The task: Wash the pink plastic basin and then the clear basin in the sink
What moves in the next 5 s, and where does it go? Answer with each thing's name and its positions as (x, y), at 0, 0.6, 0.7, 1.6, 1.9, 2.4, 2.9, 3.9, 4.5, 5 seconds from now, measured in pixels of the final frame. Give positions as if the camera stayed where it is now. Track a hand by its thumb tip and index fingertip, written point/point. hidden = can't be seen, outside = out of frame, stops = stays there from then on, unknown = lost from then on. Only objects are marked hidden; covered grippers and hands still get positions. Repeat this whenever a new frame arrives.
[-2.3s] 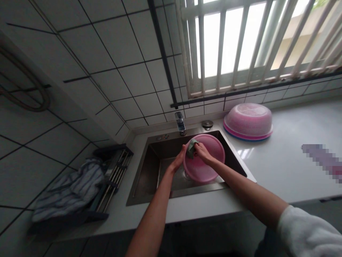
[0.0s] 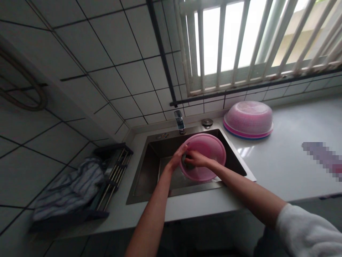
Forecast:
green scrubbing cloth: (186, 161) (186, 159) (187, 158) (186, 164) (185, 161) (186, 159) (186, 159) (190, 153) stops
right hand: (184, 160)/(185, 161) (185, 153)/(185, 155) (186, 153)/(185, 154) (184, 158)/(186, 160) (181, 155)/(186, 161) (183, 156)/(186, 159) (183, 157)/(187, 161) (189, 150)/(189, 153) stops

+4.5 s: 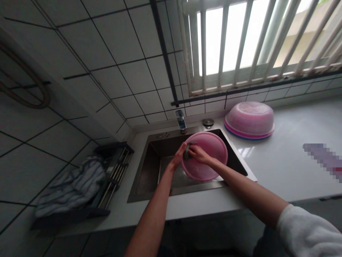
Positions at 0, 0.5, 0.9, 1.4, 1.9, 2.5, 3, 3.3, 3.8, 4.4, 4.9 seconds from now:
pink plastic basin: (205, 156) (204, 156) (204, 158) (203, 158) (204, 157) (202, 159) (203, 157) (200, 149) (200, 150) (199, 151) (202, 156)
green scrubbing cloth: (188, 152) (189, 153) (190, 151) (188, 154) (192, 151) (189, 157) (186, 157) (194, 150) (193, 149) (194, 149) (193, 146)
left hand: (186, 144)/(191, 143) (188, 147)/(189, 142) (189, 146)/(193, 142) (189, 146)/(192, 142) (189, 146)/(192, 142) (189, 146)/(193, 143) (187, 145)/(191, 142) (180, 140)/(186, 138) (181, 140)/(187, 139) (181, 141)/(186, 139) (187, 144)/(191, 141)
right hand: (186, 151)/(188, 154) (188, 151)/(190, 154) (189, 147)/(190, 151) (187, 149)/(187, 152) (191, 146)/(191, 148) (189, 156)/(187, 158) (187, 159)/(186, 158) (187, 144)/(191, 148) (192, 140)/(189, 145) (191, 138)/(194, 146) (194, 140)/(195, 142)

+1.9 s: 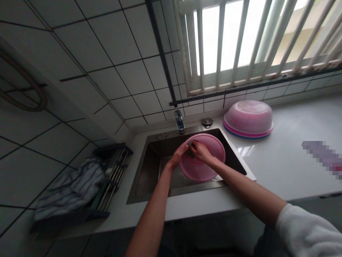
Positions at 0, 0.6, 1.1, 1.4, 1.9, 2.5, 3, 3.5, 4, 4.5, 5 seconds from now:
pink plastic basin: (203, 157) (201, 159) (202, 157) (199, 149) (198, 150) (198, 151) (200, 156) (201, 157) (199, 158) (198, 152) (200, 151)
green scrubbing cloth: (191, 151) (188, 157) (185, 157) (192, 151) (191, 150) (192, 149) (192, 146) (188, 153) (189, 149) (190, 147) (192, 145)
left hand: (187, 146)/(191, 142) (188, 147)/(192, 143) (186, 146)/(190, 142) (178, 141)/(185, 138) (179, 141)/(186, 140) (180, 141)/(185, 140) (186, 144)/(190, 141) (186, 145)/(190, 143) (186, 145)/(189, 143) (181, 142)/(186, 142) (182, 141)/(187, 141)
right hand: (190, 147)/(190, 148) (188, 156)/(187, 158) (186, 159)/(185, 158) (186, 145)/(190, 148) (190, 140)/(187, 146) (190, 139)/(193, 146) (193, 140)/(194, 143) (186, 145)/(187, 150) (187, 145)/(188, 147) unknown

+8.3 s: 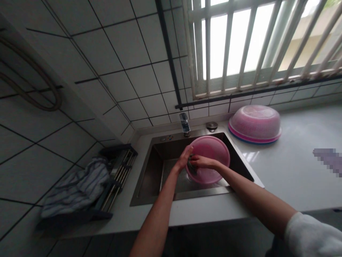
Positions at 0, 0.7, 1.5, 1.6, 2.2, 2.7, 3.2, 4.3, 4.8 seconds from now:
green scrubbing cloth: (192, 165) (196, 151) (192, 163) (193, 155) (193, 156) (194, 153) (191, 160) (190, 164) (191, 158)
right hand: (188, 164)/(190, 165) (193, 147)/(193, 148) (189, 160)/(189, 161) (192, 150)/(191, 152) (191, 151)/(191, 154) (191, 154)/(191, 157) (189, 160)/(190, 162) (188, 161)/(190, 163) (190, 153)/(191, 156)

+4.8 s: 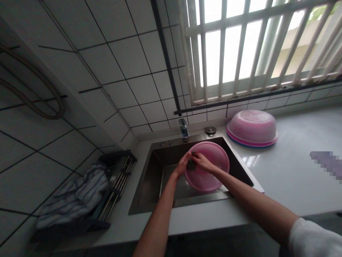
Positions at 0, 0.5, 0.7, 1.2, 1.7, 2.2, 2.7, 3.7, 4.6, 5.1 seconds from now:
green scrubbing cloth: (191, 163) (192, 164) (195, 156) (196, 157) (190, 166) stops
right hand: (191, 158)/(191, 161) (190, 160)/(190, 162) (195, 151)/(194, 154) (196, 151)/(195, 154) (189, 164)/(190, 167) (190, 164)/(190, 166) (189, 164)/(191, 166) (189, 168)/(192, 171) (189, 167)/(191, 169) (189, 165)/(191, 168)

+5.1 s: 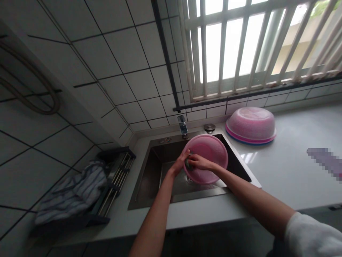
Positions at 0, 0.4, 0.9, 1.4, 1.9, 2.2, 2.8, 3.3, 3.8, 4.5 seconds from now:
green scrubbing cloth: (189, 163) (191, 157) (191, 160) (193, 155) (194, 152) (188, 165) (190, 162) (188, 166) (188, 165) (193, 153)
right hand: (187, 162)/(189, 165) (189, 155)/(190, 159) (188, 157)/(190, 160) (190, 153)/(191, 156) (194, 147)/(193, 150) (186, 164)/(188, 167) (188, 157)/(189, 160) (186, 163)/(188, 165) (186, 163)/(188, 165) (193, 148)/(192, 150)

